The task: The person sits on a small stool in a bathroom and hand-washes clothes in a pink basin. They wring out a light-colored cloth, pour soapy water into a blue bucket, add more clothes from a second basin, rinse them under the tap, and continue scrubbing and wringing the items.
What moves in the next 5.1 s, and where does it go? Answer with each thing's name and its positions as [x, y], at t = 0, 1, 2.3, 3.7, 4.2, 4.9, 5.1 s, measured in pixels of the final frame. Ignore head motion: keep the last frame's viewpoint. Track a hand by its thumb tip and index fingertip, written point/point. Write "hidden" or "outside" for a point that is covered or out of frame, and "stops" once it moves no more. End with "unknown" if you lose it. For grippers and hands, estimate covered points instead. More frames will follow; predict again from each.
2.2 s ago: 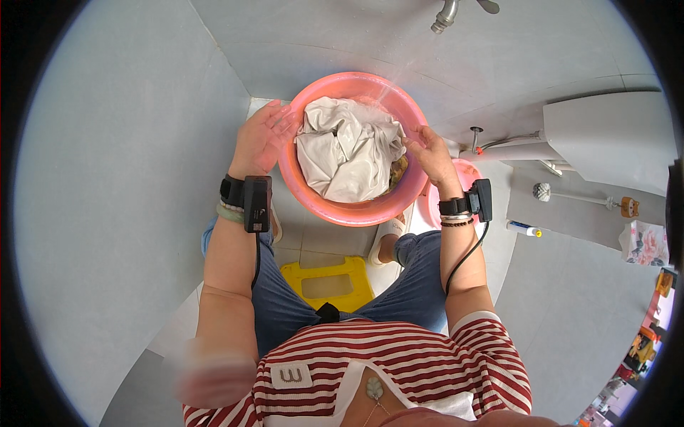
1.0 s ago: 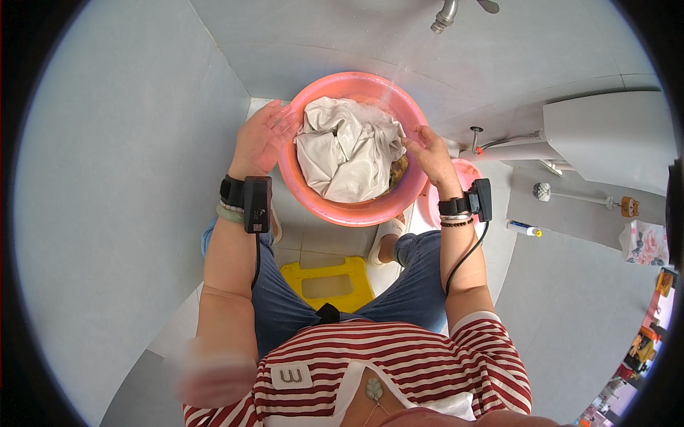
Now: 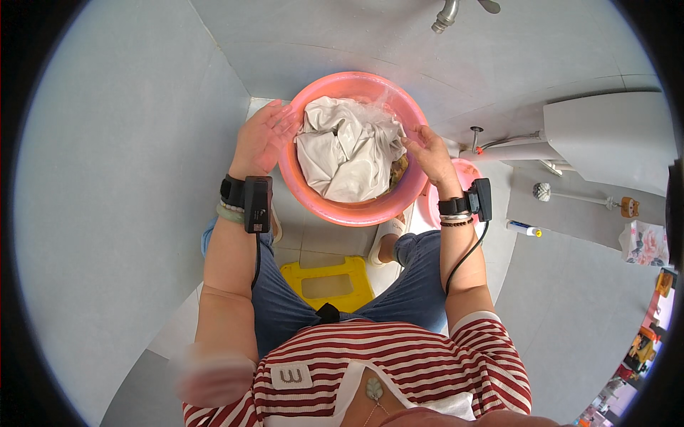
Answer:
off-white garment: [347, 148] [347, 148] [347, 148] [405, 140] [356, 145] [356, 144] [399, 124]
left hand: [274, 107]/[280, 103] [274, 108]/[280, 103] [275, 110]/[281, 106] [265, 108]/[274, 104] [265, 106]/[275, 102] [275, 107]/[284, 103] [283, 110]/[293, 107]
right hand: [404, 141]/[410, 129] [402, 141]/[409, 130] [401, 145]/[410, 133] [461, 139]/[461, 114] [359, 168]/[369, 130] [381, 154]/[381, 136] [427, 136]/[431, 110]

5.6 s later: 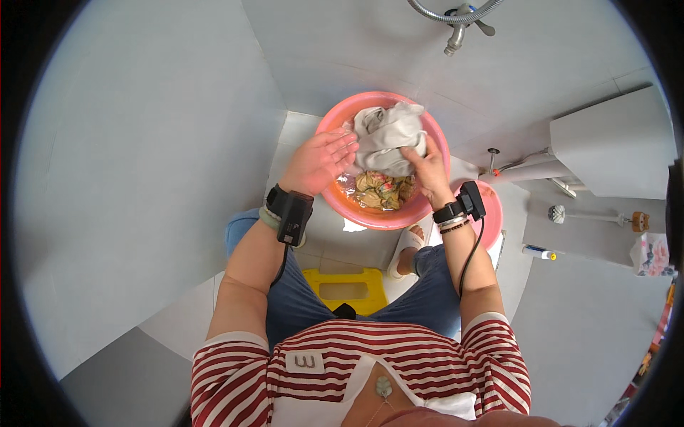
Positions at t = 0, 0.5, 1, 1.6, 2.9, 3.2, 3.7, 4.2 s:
off-white garment: [388, 139] [387, 166] stops
left hand: [333, 134]/[344, 130] [339, 114]/[338, 96] [354, 141]/[351, 111] [339, 147]/[334, 115] [335, 156]/[334, 131] [299, 132]/[301, 93] outside [376, 150]/[372, 132]
right hand: [404, 149]/[410, 131] [342, 230]/[340, 214] [328, 291]/[334, 274] [319, 319]/[321, 300] [315, 307]/[319, 281] [373, 277]/[369, 261] [221, 382]/[218, 369] [233, 361]/[254, 336]

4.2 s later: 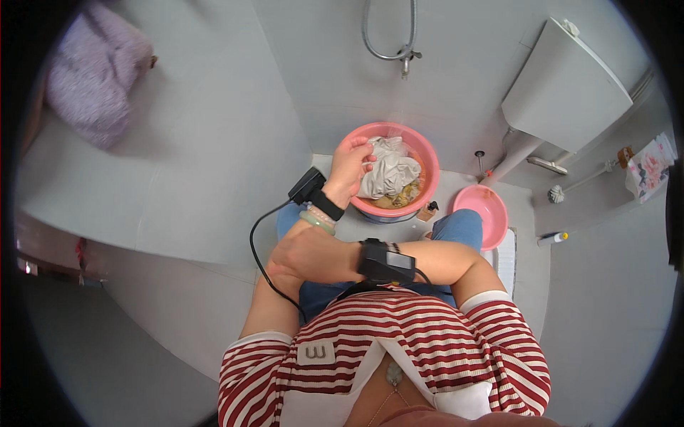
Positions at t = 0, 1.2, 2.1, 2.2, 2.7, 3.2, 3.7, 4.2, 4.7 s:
off-white garment: [389, 169] [389, 169] [379, 160] [376, 166] [384, 180] [402, 131] [385, 183] [391, 180] [381, 184]
left hand: [369, 147]/[366, 139] [343, 113]/[340, 99] [330, 158]/[321, 147] [339, 159]/[330, 148] [341, 152]/[332, 145] [334, 147]/[324, 141] [342, 135]/[331, 130] [354, 137]/[341, 130] [336, 148]/[327, 141]
right hand: [276, 274]/[294, 264] [332, 218]/[328, 193] [398, 164]/[410, 147] [390, 174]/[403, 151] [396, 203]/[390, 189] [431, 139]/[439, 122] [406, 180]/[402, 167] [411, 181]/[411, 169] [441, 124]/[445, 111]

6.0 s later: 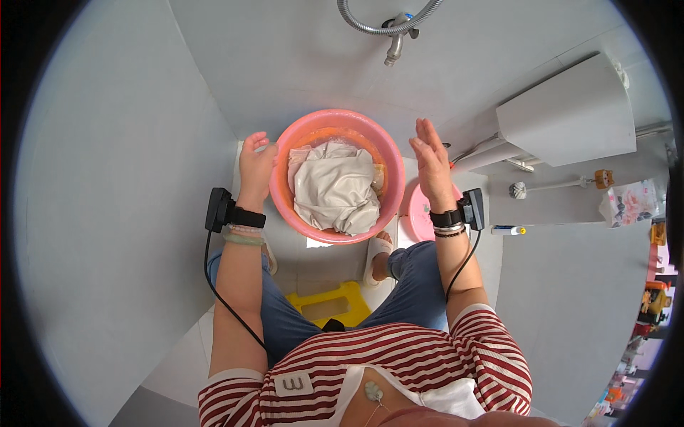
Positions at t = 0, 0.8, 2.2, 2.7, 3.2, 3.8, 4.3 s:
off-white garment: [335, 188] [334, 185] [333, 172] [336, 169] [389, 150] [334, 170] [352, 163]
left hand: [274, 145]/[265, 134] [274, 153]/[268, 143] [283, 147]/[278, 138] [281, 149]/[278, 141] [284, 143]/[279, 136] [284, 144]/[281, 137] [286, 148]/[284, 139]
right hand: [415, 141]/[424, 119] [349, 211]/[337, 183] [340, 221]/[329, 179] [344, 184]/[342, 175] [424, 144]/[416, 131] [352, 183]/[353, 144] [343, 197]/[339, 176]

